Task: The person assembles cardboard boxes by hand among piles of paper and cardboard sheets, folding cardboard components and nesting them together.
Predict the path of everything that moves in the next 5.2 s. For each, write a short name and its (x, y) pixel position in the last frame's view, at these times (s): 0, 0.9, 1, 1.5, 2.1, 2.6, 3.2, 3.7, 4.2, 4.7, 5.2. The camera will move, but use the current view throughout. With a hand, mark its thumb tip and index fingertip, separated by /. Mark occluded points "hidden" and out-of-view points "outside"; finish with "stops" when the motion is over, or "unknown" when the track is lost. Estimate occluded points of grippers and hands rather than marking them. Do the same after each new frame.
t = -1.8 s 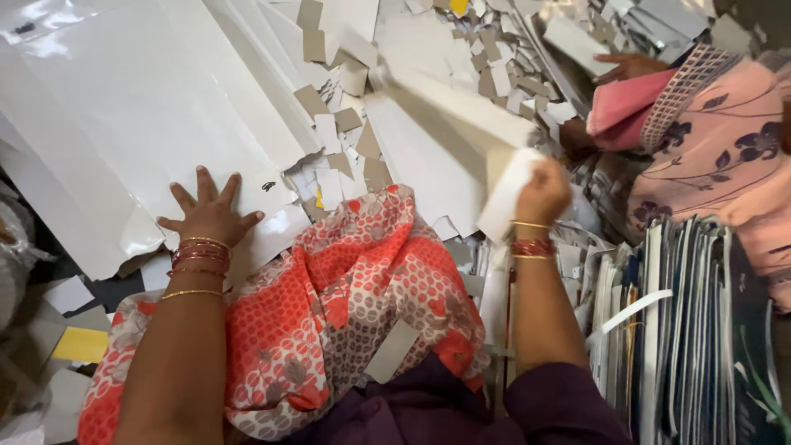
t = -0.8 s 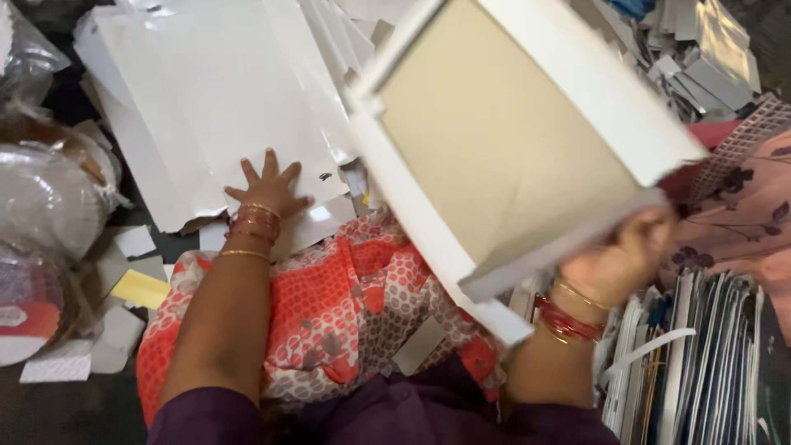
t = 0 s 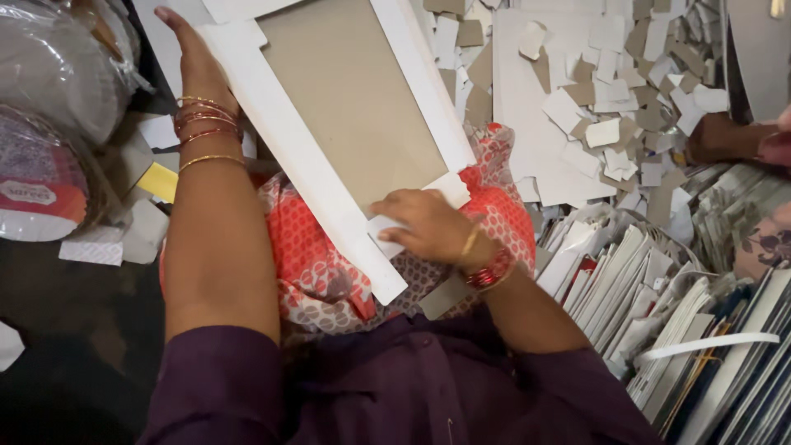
printed Shubh Vivah saree box: (352, 105) (445, 222) (455, 255) (334, 263) (320, 286) (294, 290) (312, 298) (321, 277) (325, 265) (323, 291) (312, 302)
flattened white box with grey inside: (550, 117) (550, 117) (550, 117) (550, 117) (550, 117) (550, 117) (550, 117) (550, 117) (550, 117) (586, 63) (580, 92)
left hand: (171, 19)/(219, 30) (128, 50)/outside (202, 96)/outside (174, 154)/(152, 114) (188, 209)/(190, 180) (136, 214)/(92, 191) (202, 172)/(158, 108) (400, 195)/(405, 156) (402, 197)/(412, 162) (407, 202)/(414, 168) (407, 204)/(414, 169)
right hand: (381, 237)/(374, 211) (602, 252)/(615, 223) (614, 239)/(610, 215) (527, 217)/(527, 205) (379, 304)/(361, 256) (369, 296)/(348, 259) (364, 304)/(340, 279) (497, 179)/(492, 157) (533, 170)/(528, 149) (576, 153)/(573, 139) (592, 155)/(593, 149)

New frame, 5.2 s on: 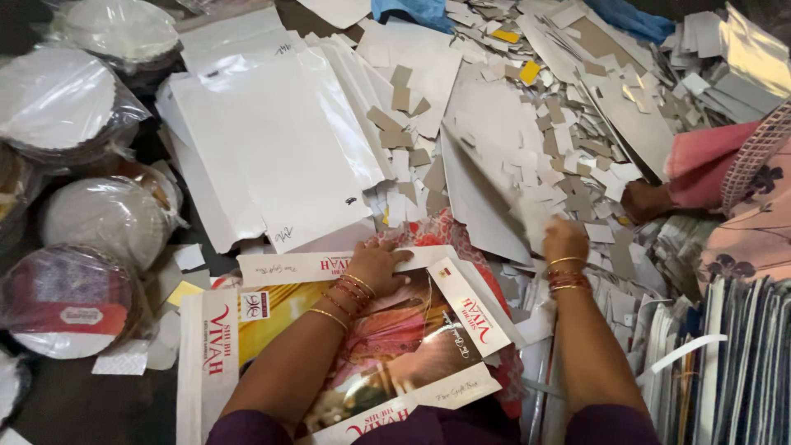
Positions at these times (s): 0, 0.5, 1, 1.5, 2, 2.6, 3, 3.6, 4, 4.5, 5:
printed Shubh Vivah saree box: (346, 346) (335, 349) (353, 369) stops
flattened white box with grey inside: (501, 179) (567, 155) (525, 208) (416, 213) (389, 263) (390, 261) (375, 290) (345, 305) stops
small white cardboard tabs: hidden hidden hidden hidden hidden (322, 296) (322, 296) (322, 296) (324, 308) (324, 309) (325, 316)
left hand: (408, 283)/(409, 255) (404, 285)/(408, 255) (383, 203)/(358, 186) (335, 174)/(317, 164) (309, 210)/(267, 180) (287, 225)/(296, 213) (265, 223)/(257, 190) (346, 414)/(356, 340) (350, 410)/(335, 315) (350, 409)/(311, 298) (351, 413)/(319, 299)
right hand: (550, 228)/(550, 223) (641, 179)/(646, 176) (661, 250)/(656, 233) (506, 277)/(487, 278) (495, 274)/(481, 273) (430, 308)/(416, 273) (383, 355)/(358, 346) (382, 354)/(367, 345) (318, 302)/(299, 253) (315, 298)/(297, 253) (320, 311)/(292, 274)

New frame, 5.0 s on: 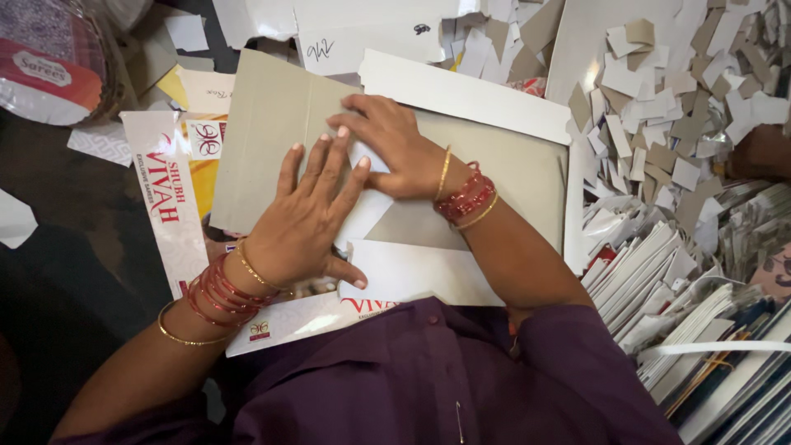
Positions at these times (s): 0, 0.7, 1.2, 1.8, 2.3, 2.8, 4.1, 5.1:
flattened white box with grey inside: (402, 185) (403, 178) (410, 201) (404, 184) (416, 184) (387, 145) (376, 166) (365, 144)
small white cardboard tabs: (368, 185) (368, 214) (585, 135) (681, 68) stops
left hand: (362, 291)/(361, 160) (357, 288)/(361, 161) (356, 286)/(388, 209) (343, 214)/(361, 206) (346, 226)/(347, 215) (292, 254)/(326, 234) (302, 245)/(302, 234) (294, 253)/(308, 236)
right hand: (356, 174)/(336, 117) (379, 240)/(356, 183) (576, 157)/(594, 125) (530, 173)/(552, 149) (601, 189)/(607, 165) (589, 152)/(591, 140) (502, 162)/(519, 126) (541, 147)/(539, 121)

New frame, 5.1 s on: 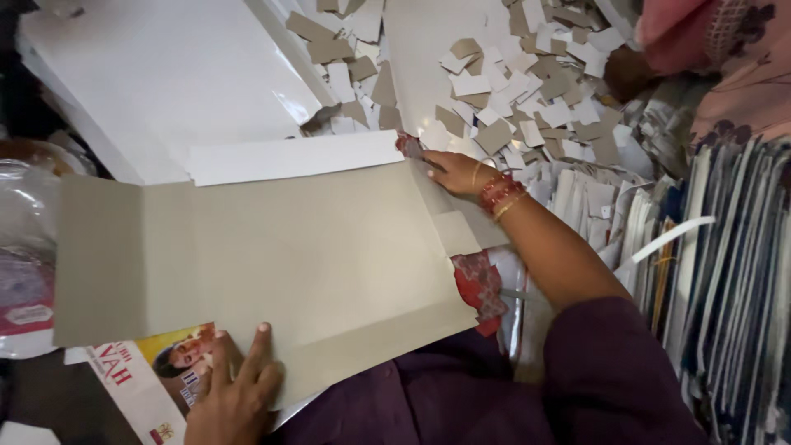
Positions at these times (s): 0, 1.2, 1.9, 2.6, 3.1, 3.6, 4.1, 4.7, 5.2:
flattened white box with grey inside: (284, 260) (324, 248) (337, 253) (316, 265) (325, 274) (310, 279) (307, 291) (328, 262) (307, 111)
left hand: (267, 382)/(272, 360) (269, 376)/(272, 366) (268, 376)/(270, 372) (280, 379)/(257, 401) (316, 362)/(307, 328) (308, 392)/(290, 323) (337, 417)/(303, 327) (298, 358)/(286, 297) (234, 366)/(100, 345)
right hand: (436, 171)/(423, 152) (403, 112)/(411, 120) (445, 153)/(449, 155) (411, 163)/(415, 158) (408, 206)/(423, 176) (412, 327)/(393, 301) (478, 282)/(493, 265) (461, 232)/(438, 234) (454, 115)/(448, 78)

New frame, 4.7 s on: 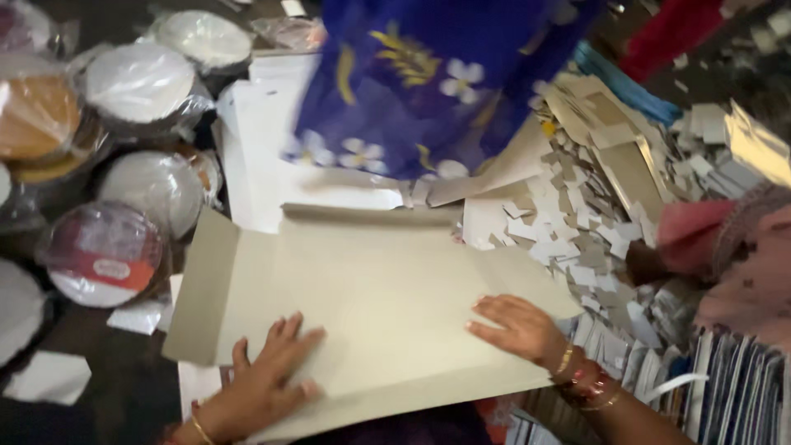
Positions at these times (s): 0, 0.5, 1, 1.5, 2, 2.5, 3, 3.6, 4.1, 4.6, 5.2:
flattened white box with grey inside: (371, 315) (408, 199) (392, 93) (311, 166) (306, 147) (300, 155) (295, 152) (296, 149) (291, 151) (288, 153) (300, 152)
small grey cardboard scrap: hidden hidden hidden (352, 177) (352, 177) (350, 183) (337, 184) (337, 184) (337, 184) (340, 179) hidden
left hand: (313, 393)/(317, 335) (287, 364)/(211, 300) (264, 148)/(275, 160) (268, 194)/(197, 194) (278, 204)/(205, 211) (291, 241)/(266, 221) (275, 247)/(271, 242) (271, 248)/(267, 239) (280, 237)/(272, 238) (275, 242)/(270, 242) (285, 249)/(286, 248)
right hand: (489, 329)/(471, 323) (525, 232)/(528, 208) (465, 137)/(456, 167) (391, 190)/(377, 197) (358, 214)/(367, 201) (352, 221)/(343, 196) (327, 223)/(331, 202) (328, 226)/(327, 203) (330, 228)/(329, 206) (334, 220)/(334, 201) (348, 223)/(335, 188)

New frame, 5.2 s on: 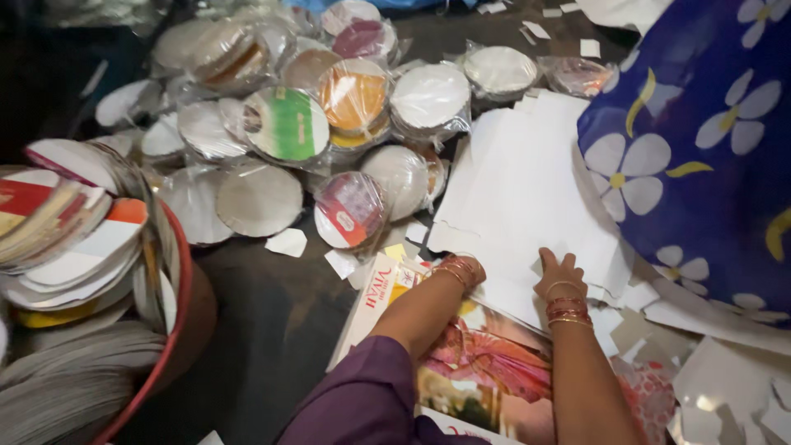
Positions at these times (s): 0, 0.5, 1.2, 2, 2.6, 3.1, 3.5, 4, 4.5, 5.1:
printed Shubh Vivah saree box: (476, 358) (476, 358) (476, 358) (502, 375) (529, 378) (499, 391) (446, 423) stops
flattened white box with grey inside: (525, 204) (505, 197) (528, 205) (505, 201) stops
flattened white box with grey inside: (735, 396) (735, 396) (735, 396) (735, 396) (784, 396) outside (628, 262) (488, 336) (496, 332) (486, 332)
left hand: (466, 280)/(467, 279) (461, 284)/(457, 283) (490, 270)/(471, 271) (522, 319)/(510, 298) (535, 337)/(535, 312) (538, 346)/(553, 326) (546, 327)/(547, 311) (514, 336)/(516, 326) (516, 262)/(520, 253) (555, 210)/(567, 200)
right hand: (537, 290)/(542, 250) (568, 308)/(577, 294) (537, 301)/(566, 293) (611, 416)/(608, 406) outside outside outside/(730, 444) (585, 407)/(621, 395) outside/(686, 431) (584, 421)/(621, 389)

